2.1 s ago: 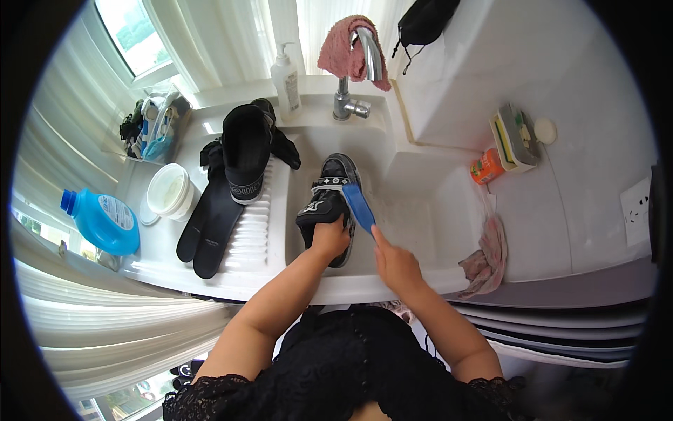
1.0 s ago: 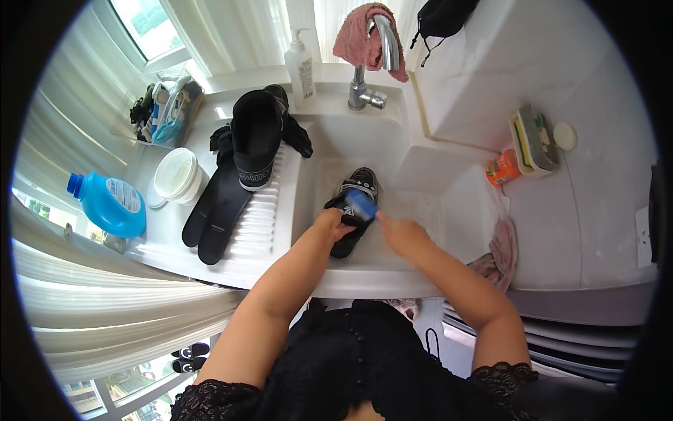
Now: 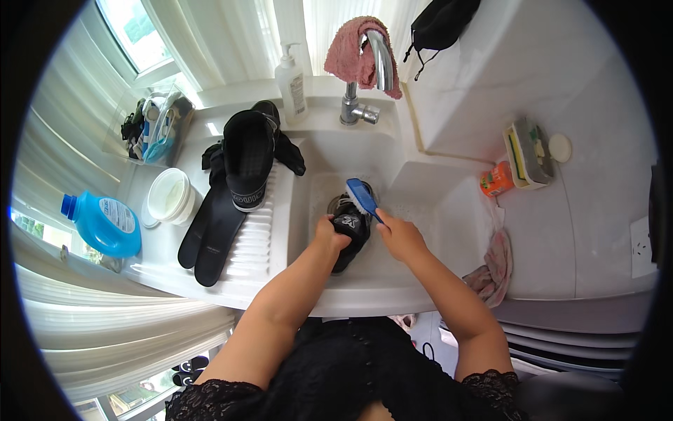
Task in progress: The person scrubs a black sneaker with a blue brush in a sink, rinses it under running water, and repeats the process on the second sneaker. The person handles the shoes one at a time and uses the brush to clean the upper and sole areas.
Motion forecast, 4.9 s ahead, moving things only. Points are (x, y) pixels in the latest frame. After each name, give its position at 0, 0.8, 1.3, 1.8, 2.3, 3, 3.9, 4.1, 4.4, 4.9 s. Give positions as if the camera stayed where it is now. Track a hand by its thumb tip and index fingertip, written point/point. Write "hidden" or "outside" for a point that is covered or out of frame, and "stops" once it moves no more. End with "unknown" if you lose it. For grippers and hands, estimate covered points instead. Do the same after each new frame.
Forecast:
black sneaker with white-patterned strap: (350, 226) (353, 217) (349, 220) (331, 220) (336, 223) (339, 222) (366, 223) (363, 218) (354, 217) (345, 216)
blue scrub brush: (366, 201) (387, 194) (418, 205) (390, 214) (381, 224) (399, 224) (426, 207) (397, 208) (394, 206) (362, 226)
left hand: (332, 213)/(348, 213) (347, 228)/(355, 219) (364, 241)/(366, 233) (359, 235)/(359, 236) (360, 243)/(352, 249) (361, 242)/(351, 248) (344, 221)/(354, 222) (335, 220)/(347, 219) (327, 221)/(340, 216) (336, 221)/(344, 216)
right hand: (379, 228)/(378, 211) (398, 237)/(397, 212) (430, 242)/(428, 220) (400, 252)/(397, 233) (397, 250)/(392, 235) (405, 244)/(401, 231) (428, 244)/(429, 225) (418, 244)/(417, 223) (413, 242)/(411, 222) (377, 259)/(372, 241)

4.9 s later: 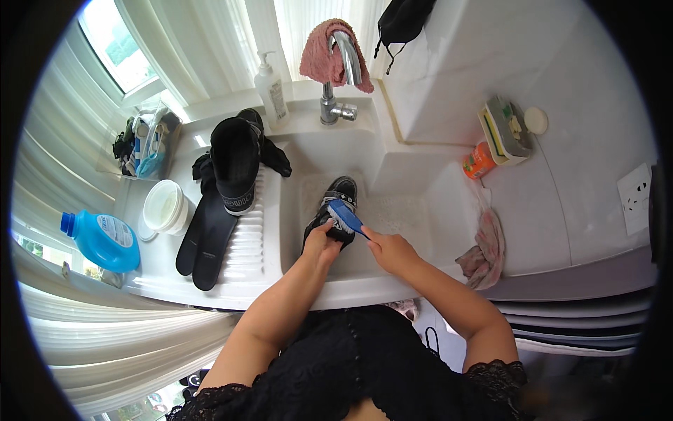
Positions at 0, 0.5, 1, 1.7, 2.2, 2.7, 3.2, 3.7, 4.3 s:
black sneaker with white-patterned strap: (333, 214) (330, 215) (333, 218) (331, 219) (329, 219) (328, 217) (321, 203) (338, 196) (326, 203)
blue scrub brush: (349, 220) (334, 234) (345, 210) (341, 209) (349, 216) (356, 203) (347, 187) (346, 153) (357, 174)
left hand: (325, 218)/(332, 214) (325, 226)/(324, 220) (326, 225)/(325, 221) (320, 226)/(324, 226) (325, 227)/(314, 226) (344, 231)/(316, 224) (326, 214)/(307, 208) (339, 220)/(325, 213) (325, 221)/(312, 219)
right hand: (367, 251)/(361, 234) (362, 251)/(355, 236) (363, 236)/(359, 220) (361, 229)/(351, 218) (370, 235)/(363, 223) (371, 222)/(367, 210) (367, 211)/(364, 194) (391, 182)/(370, 164) (397, 200)/(382, 181)

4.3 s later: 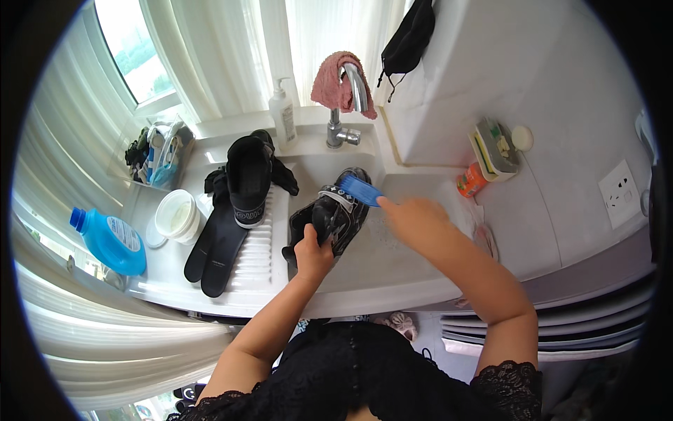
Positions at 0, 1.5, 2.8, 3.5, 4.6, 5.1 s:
black sneaker with white-patterned strap: (333, 219) (337, 216) (343, 223) (358, 206) (342, 216) (335, 228)
blue scrub brush: (363, 192) (394, 215) (352, 166) (332, 166) (375, 198) (385, 226)
left hand: (332, 235)/(320, 233) (316, 214)/(321, 211) (345, 237)/(329, 223) (329, 210)/(347, 227) (321, 211)/(333, 210) (342, 218)/(346, 211)
right hand: (399, 215)/(385, 198) (411, 244)/(414, 237) (359, 192)/(372, 179) (365, 190)/(363, 163) (391, 215)/(393, 207) (404, 245)/(403, 238)

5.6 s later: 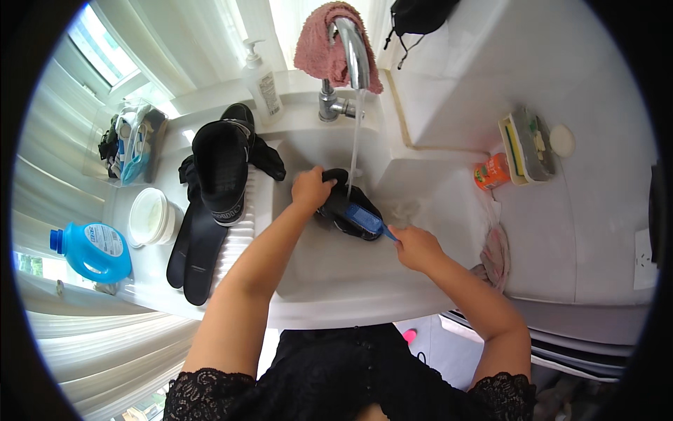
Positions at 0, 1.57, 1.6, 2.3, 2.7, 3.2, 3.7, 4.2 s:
blue scrub brush: (370, 223) (346, 210) (351, 214) hidden hidden (356, 222) (375, 227) (353, 219)
left hand: (332, 181)/(321, 176) (332, 202)/(320, 200) (333, 204)/(320, 202) (329, 205)/(320, 205) (331, 205)/(323, 206) (331, 206)/(323, 206) (335, 208)/(324, 208) (341, 205)/(329, 203)
right hand: (397, 243)/(390, 229) (359, 224)/(353, 217) (366, 229)/(359, 222) (351, 220)/(347, 211) (355, 223)/(345, 208) (379, 242)/(369, 228) (399, 240)/(389, 233) (364, 229)/(357, 219)

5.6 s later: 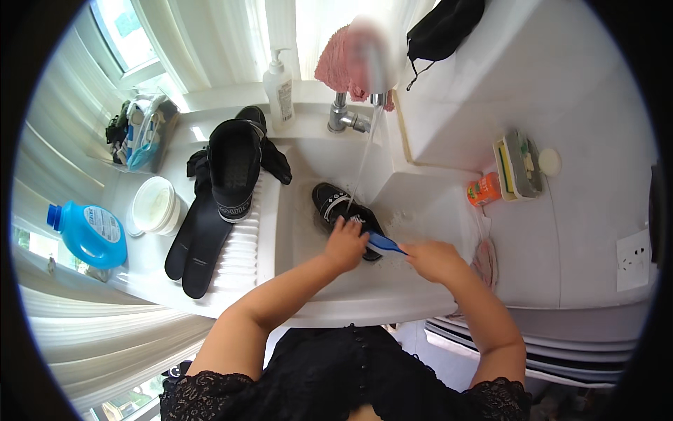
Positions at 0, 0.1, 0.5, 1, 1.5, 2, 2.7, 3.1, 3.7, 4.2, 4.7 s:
black sneaker with white-patterned strap: (345, 217) (344, 218) (342, 218) (337, 214) (341, 213) (343, 215) (346, 219) (358, 231) (349, 233) (340, 235) (330, 242)
blue scrub brush: (385, 244) (395, 239) (362, 232) (352, 225) (355, 221) (395, 197) (359, 196) (358, 210) (360, 220) (375, 239) (356, 222)
left hand: (360, 245)/(367, 227) (369, 243)/(370, 224) (340, 218)/(352, 220) (330, 218)/(349, 217) (330, 216)/(346, 216) (332, 191)/(340, 204) (351, 216)/(356, 214) (331, 207)/(358, 209) (350, 225)/(346, 233) (354, 236)/(333, 239) (337, 235)/(322, 240)
right hand: (407, 258)/(401, 245) (419, 259)/(414, 246) (378, 250)/(369, 235) (372, 236)/(366, 226) (373, 237)/(366, 227) (411, 233)/(408, 211) (368, 218)/(375, 206) (361, 233)/(363, 221) (377, 243)/(374, 232) (386, 252)/(381, 241) (371, 241)/(367, 230)

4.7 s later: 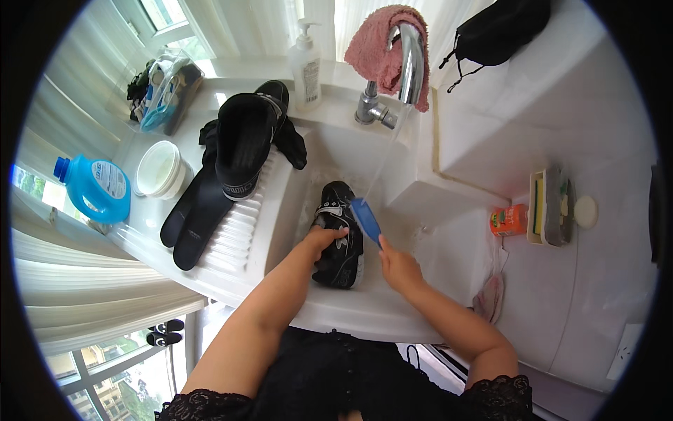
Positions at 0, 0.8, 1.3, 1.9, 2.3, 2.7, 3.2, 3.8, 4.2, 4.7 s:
black sneaker with white-patterned strap: (338, 236) (344, 235) (357, 228) (347, 215) (353, 214) (340, 213) (331, 227) (348, 209) (359, 207) (366, 216)
blue scrub brush: (368, 222) (340, 208) (377, 234) (360, 230) (366, 241) (410, 231) (356, 225) (384, 218) (387, 177) (402, 213)
left hand: (346, 231)/(331, 232) (355, 234)/(335, 230) (363, 235)/(364, 236) (335, 218)/(345, 218) (325, 215)/(348, 218) (339, 208)/(343, 218) (353, 227)/(350, 241) (359, 238)/(345, 226) (369, 240)/(361, 218) (371, 252)/(367, 223)
right hand: (379, 246)/(377, 234) (359, 233)/(358, 218) (392, 251)/(388, 237) (377, 255)/(377, 236) (381, 264)/(380, 248) (412, 261)/(413, 243) (375, 245)/(374, 231) (398, 255)/(397, 236) (386, 219)/(391, 198) (398, 253)/(407, 231)

